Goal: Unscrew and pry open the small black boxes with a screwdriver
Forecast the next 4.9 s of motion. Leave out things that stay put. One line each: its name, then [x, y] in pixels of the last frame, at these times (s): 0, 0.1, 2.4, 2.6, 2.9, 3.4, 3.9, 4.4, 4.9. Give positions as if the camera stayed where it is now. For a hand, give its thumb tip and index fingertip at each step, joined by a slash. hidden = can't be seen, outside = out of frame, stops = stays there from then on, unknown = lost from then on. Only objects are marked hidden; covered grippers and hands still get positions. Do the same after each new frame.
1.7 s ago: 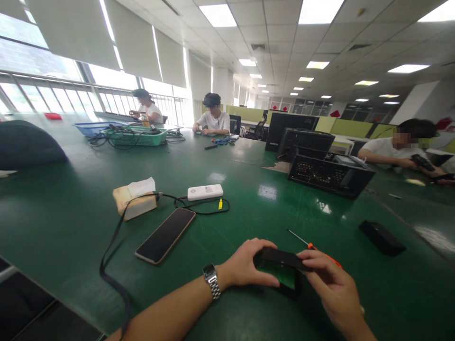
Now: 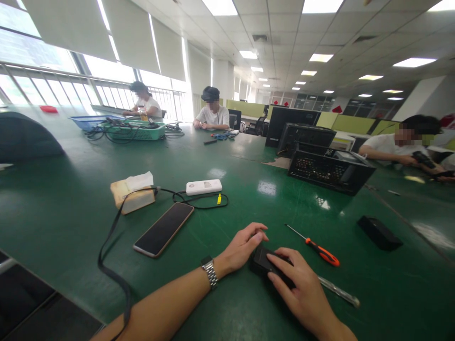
small black box with green circuit board: [272, 269] [272, 270] hidden hidden hidden [413, 278] stops
flat black box lid: [272, 262] [273, 263] hidden hidden hidden [419, 271] stops
small black box: [379, 233] [379, 233] [379, 233] [379, 233] [379, 233] [379, 233] [369, 228] [263, 245] [270, 249]
orange and black screwdriver: [314, 246] [314, 246] [314, 246] [314, 246] [314, 246] [314, 246] [314, 246] [314, 246] [321, 239]
left hand: [261, 234]/[268, 232] [262, 234]/[268, 232] [262, 238]/[269, 242] [262, 237]/[268, 241] [261, 236]/[268, 241] [265, 241]/[270, 244] [267, 244]/[270, 244] [269, 259]/[267, 232] [267, 254]/[265, 237]

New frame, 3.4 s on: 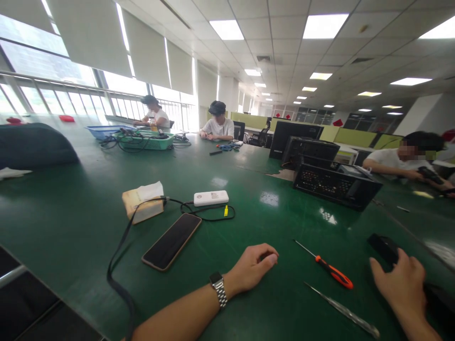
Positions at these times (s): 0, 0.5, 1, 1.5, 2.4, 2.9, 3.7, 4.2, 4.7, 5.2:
small black box: [386, 250] [383, 247] [282, 263] [287, 267] stops
orange and black screwdriver: [326, 264] [326, 264] [326, 264] [332, 256] [341, 262] [317, 240] [311, 246] [309, 246] [303, 251] [307, 250]
left hand: [275, 257]/[280, 260] [278, 261]/[280, 261] [280, 277]/[277, 247] [277, 271]/[275, 252] [277, 274]/[275, 254] stops
right hand: [375, 258]/[399, 249] [386, 246]/[405, 253] [305, 280]/[299, 262] [344, 266]/[341, 260] [358, 259]/[352, 259] [314, 231]/[314, 228] [313, 230]/[315, 230] [310, 232]/[314, 230] [319, 249]/[301, 228] [313, 240]/[315, 240]

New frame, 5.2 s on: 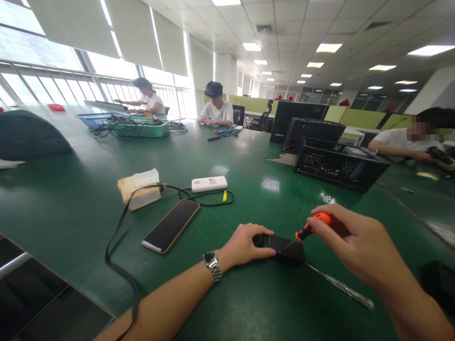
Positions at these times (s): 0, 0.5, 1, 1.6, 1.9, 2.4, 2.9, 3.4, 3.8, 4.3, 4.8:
small black box: [283, 249] [282, 249] [283, 249] [275, 244] [271, 238] [273, 245] [273, 246] [276, 251] [278, 254] stops
orange and black screwdriver: [305, 232] [305, 234] [313, 238] [316, 253] [316, 249] stops
clear-handled thin screwdriver: [340, 285] [340, 285] [340, 285] [340, 285] [340, 287] [360, 265] [365, 267] [373, 269] hidden [385, 279] [325, 283]
left hand: [275, 256]/[274, 236] [276, 255]/[274, 236] [275, 256]/[274, 236] [271, 250]/[269, 233] [266, 243]/[264, 228] [267, 245]/[265, 232] [268, 248]/[266, 233] [270, 254]/[270, 238] [272, 257]/[271, 240] stops
right hand: [312, 221]/[315, 222] [320, 223]/[311, 212] [332, 234]/[317, 221] [324, 263]/[322, 251] [350, 302]/[357, 304] [350, 269]/[341, 268] [345, 267]/[337, 263] [351, 265]/[344, 263] [349, 269]/[345, 258] [345, 264]/[343, 267] [325, 285]/[334, 308]

